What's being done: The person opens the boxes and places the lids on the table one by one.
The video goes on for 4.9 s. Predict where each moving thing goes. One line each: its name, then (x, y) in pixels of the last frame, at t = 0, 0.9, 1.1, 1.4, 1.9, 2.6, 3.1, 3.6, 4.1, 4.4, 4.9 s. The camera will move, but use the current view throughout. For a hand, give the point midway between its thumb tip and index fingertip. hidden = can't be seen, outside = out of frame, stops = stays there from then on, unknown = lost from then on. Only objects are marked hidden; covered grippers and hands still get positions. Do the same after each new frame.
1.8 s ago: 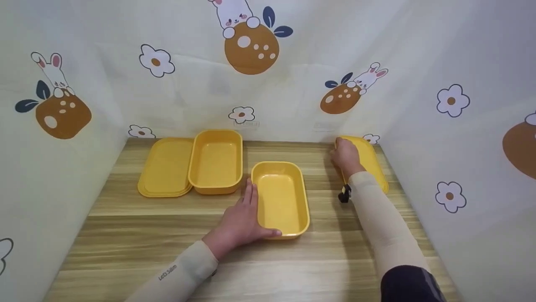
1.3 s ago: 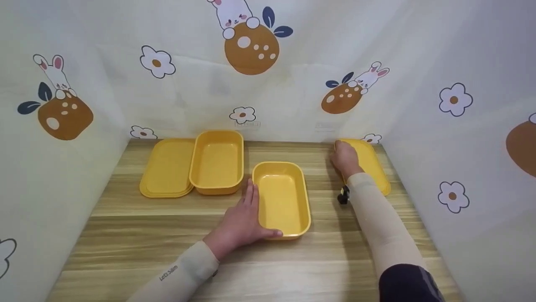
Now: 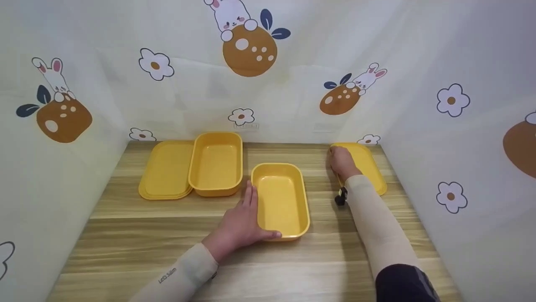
left hand: (263, 212) (263, 212) (263, 212) (263, 210) (247, 204) (247, 218) (247, 215) (247, 215) (249, 214) (250, 210) (253, 199)
right hand: (328, 157) (328, 158) (328, 156) (326, 156) (299, 169) (291, 171) (290, 171) (291, 171) (292, 170) (294, 170) (297, 166)

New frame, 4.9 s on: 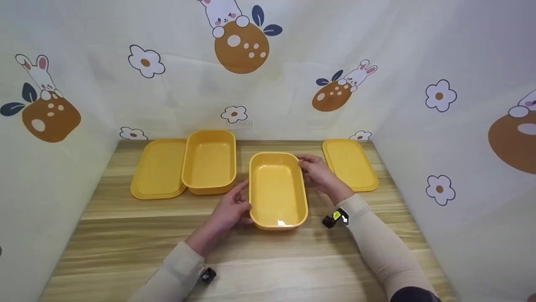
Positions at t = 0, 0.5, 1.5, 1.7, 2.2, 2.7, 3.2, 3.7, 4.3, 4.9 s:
yellow rectangular plastic box: (277, 190) (282, 187) (291, 176) (294, 173) (297, 170) (300, 166) (304, 163) (307, 160) (309, 158) (313, 156)
left hand: (247, 196) (252, 192) (262, 181) (265, 179) (269, 176) (273, 171) (277, 168) (280, 165) (283, 163) (287, 162)
right hand: (290, 163) (296, 159) (307, 154) (309, 152) (313, 149) (317, 147) (320, 145) (323, 143) (325, 142) (328, 141)

